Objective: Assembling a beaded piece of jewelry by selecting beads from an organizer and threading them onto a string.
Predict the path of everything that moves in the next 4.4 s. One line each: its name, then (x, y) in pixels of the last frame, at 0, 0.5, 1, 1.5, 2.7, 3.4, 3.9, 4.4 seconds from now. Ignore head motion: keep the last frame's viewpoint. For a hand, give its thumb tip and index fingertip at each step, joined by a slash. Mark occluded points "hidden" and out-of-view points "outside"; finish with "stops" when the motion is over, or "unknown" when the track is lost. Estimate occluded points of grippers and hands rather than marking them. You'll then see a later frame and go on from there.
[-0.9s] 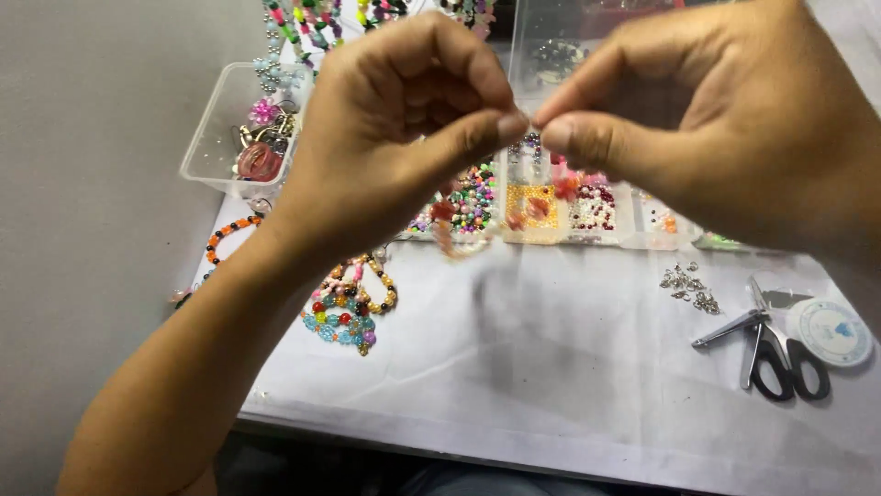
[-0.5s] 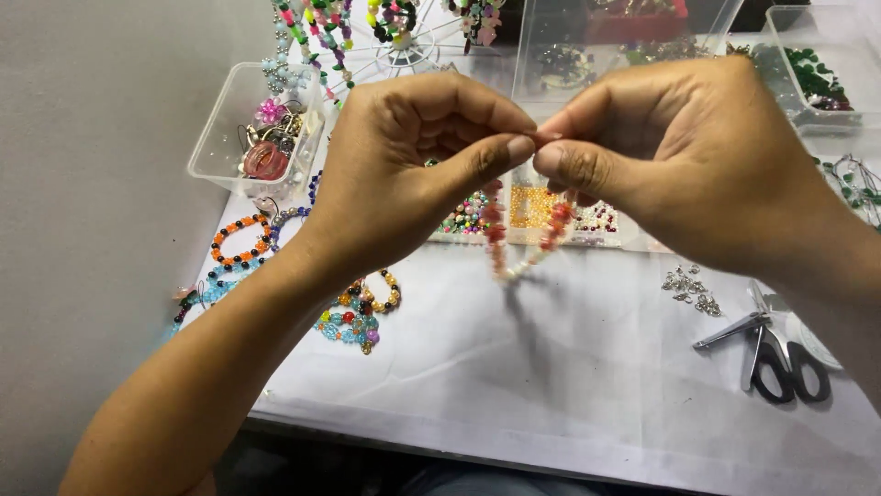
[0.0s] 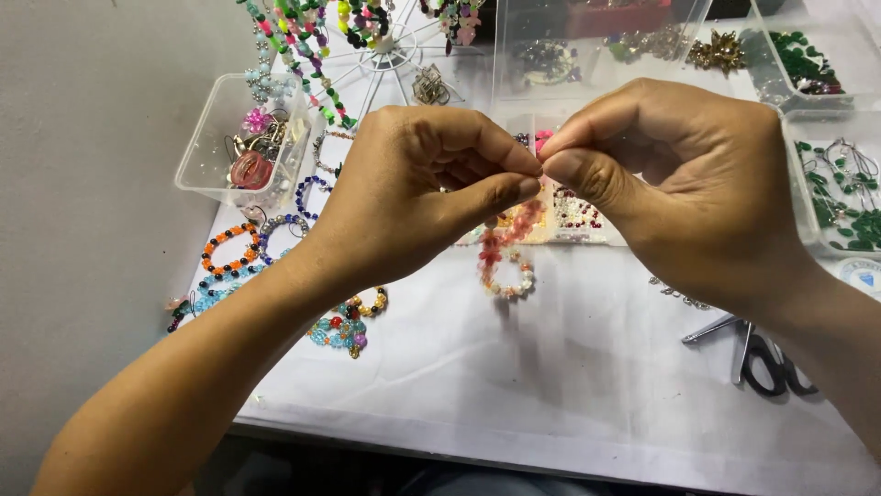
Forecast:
pink and white beaded bracelet: (509, 248) (511, 250) (533, 273) (534, 268) (540, 287) (538, 292) (536, 297) (535, 301)
left hand: (541, 187)/(537, 177) (543, 203)/(536, 190) (569, 228)/(570, 226) (557, 217)/(561, 202) (557, 245)/(562, 235) (548, 255)/(546, 232) (545, 259)/(546, 250) (545, 273)/(550, 263)
right hand: (544, 161)/(558, 155) (704, 94)/(707, 107) (548, 172)/(530, 201) (571, 226)/(573, 198) (580, 235)/(592, 224) (562, 251)/(562, 249) (556, 269)/(551, 230) (558, 267)/(547, 257)

